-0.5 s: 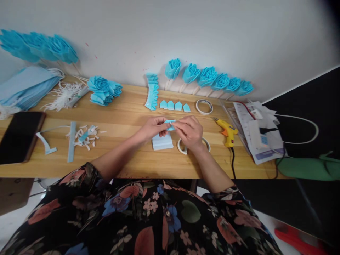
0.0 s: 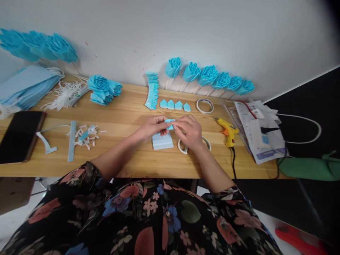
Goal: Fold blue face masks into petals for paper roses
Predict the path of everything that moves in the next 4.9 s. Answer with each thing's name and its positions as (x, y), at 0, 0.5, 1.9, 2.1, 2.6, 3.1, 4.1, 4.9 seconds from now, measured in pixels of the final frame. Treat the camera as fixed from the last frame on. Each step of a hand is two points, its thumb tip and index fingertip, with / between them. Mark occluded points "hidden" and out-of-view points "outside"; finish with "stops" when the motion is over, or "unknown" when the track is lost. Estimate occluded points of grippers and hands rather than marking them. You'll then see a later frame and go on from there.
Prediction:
right hand: (175, 126)/(169, 125) (175, 125)/(169, 124) (175, 123)/(173, 114) (177, 122)/(174, 113) (186, 116)/(183, 109) (194, 128)/(191, 127) (183, 122)/(178, 122) (176, 124)/(171, 123)

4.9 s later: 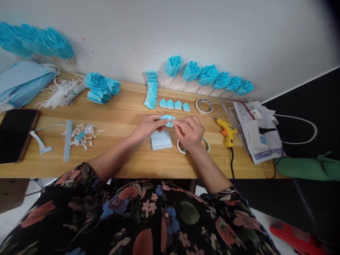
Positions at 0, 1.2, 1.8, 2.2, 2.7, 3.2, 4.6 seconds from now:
left hand: (170, 120)/(166, 125) (175, 126)/(171, 125) (170, 123)/(164, 126) (172, 125)/(167, 127) (169, 124)/(165, 127) (168, 123)/(165, 126) (168, 119)/(163, 123)
right hand: (175, 124)/(170, 122) (174, 123)/(172, 113) (174, 123)/(171, 113) (173, 124)/(172, 113) (176, 123)/(173, 113) (177, 121)/(174, 111) (185, 117)/(178, 116)

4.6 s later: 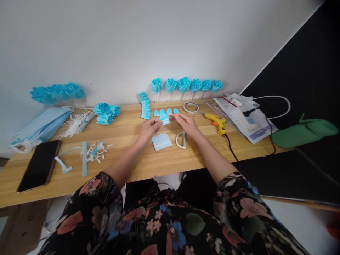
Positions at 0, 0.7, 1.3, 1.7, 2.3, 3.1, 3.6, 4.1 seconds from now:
blue mask-fabric petal: (164, 118) (167, 122) (164, 120) (169, 125) stops
white tape roll: (191, 107) (191, 107) (191, 107) (191, 107) (191, 107) (186, 114) (176, 118) (170, 110)
left hand: (162, 122)/(160, 126) (164, 124)/(161, 127) (160, 121)/(158, 124) (164, 124)/(164, 127) (166, 120)/(169, 119) (179, 110)/(180, 116) (171, 115)/(176, 120) (165, 115)/(165, 121)
right hand: (174, 116)/(170, 118) (170, 123)/(173, 127) (193, 106)/(189, 104) (195, 112)/(192, 108) (192, 111)/(190, 112) (193, 108)/(188, 106) (181, 109)/(176, 109) (191, 128)/(192, 127)

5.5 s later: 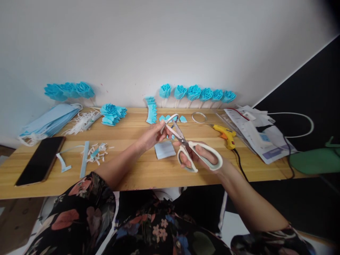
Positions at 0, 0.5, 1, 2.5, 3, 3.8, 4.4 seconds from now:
white tape roll: (169, 125) (174, 128) (177, 125) (172, 128) (173, 128) (177, 127) (171, 126)
left hand: (163, 117)/(169, 136) (170, 130)/(164, 143) (173, 130)/(176, 134) (167, 124)/(168, 138) (169, 129)/(171, 141) (172, 129)/(172, 136) (166, 119)/(164, 133)
right hand: (197, 146)/(175, 147) (196, 139)/(176, 144) (189, 152)/(172, 151) (195, 146)/(174, 148) (193, 141)/(173, 147) (188, 146)/(172, 146) (197, 153)/(177, 151)

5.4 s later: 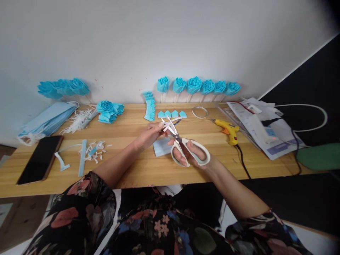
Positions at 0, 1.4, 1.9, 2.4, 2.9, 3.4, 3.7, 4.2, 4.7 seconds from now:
white-handled scissors: (182, 143) (178, 153) (226, 145) (233, 145) (218, 153) (207, 151) (197, 154) (189, 151) (185, 144)
white tape roll: (172, 125) (173, 124) (183, 132) (194, 128) (182, 131) (176, 123) (173, 122) stops
left hand: (164, 123)/(168, 134) (168, 126)/(168, 134) (185, 139)/(183, 143) (198, 134)/(194, 138) (179, 125)/(182, 129) (172, 122)/(176, 125) (166, 120)/(166, 125) (166, 113)/(166, 124) (167, 115)/(165, 126)
right hand: (188, 141)/(169, 145) (184, 152)/(168, 155) (239, 147)/(222, 139) (248, 146)/(230, 143) (234, 175)/(209, 146) (229, 164)/(197, 145) (210, 161)/(186, 153) (199, 154)/(178, 150) (195, 142)/(176, 144)

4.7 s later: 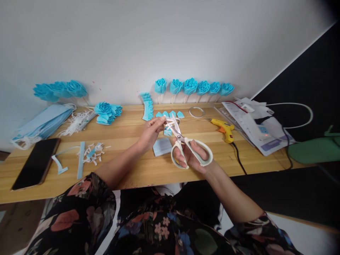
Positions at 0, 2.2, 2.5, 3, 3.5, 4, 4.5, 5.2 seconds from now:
white-handled scissors: (183, 142) (233, 139) (215, 138) (197, 146) (196, 146) (191, 147) stops
white tape roll: (171, 123) (191, 124) stops
left hand: (165, 115)/(164, 126) (201, 132)/(199, 128) (209, 150)/(205, 152) (189, 157)/(192, 151) (186, 154)/(188, 148) (178, 154)/(181, 151) (159, 129)/(161, 131) (162, 131)/(162, 134)
right hand: (193, 140)/(175, 143) (241, 141)/(223, 135) (220, 137)/(207, 137) (202, 145)/(195, 141) (203, 144)/(196, 141) (203, 140)/(198, 136) unknown

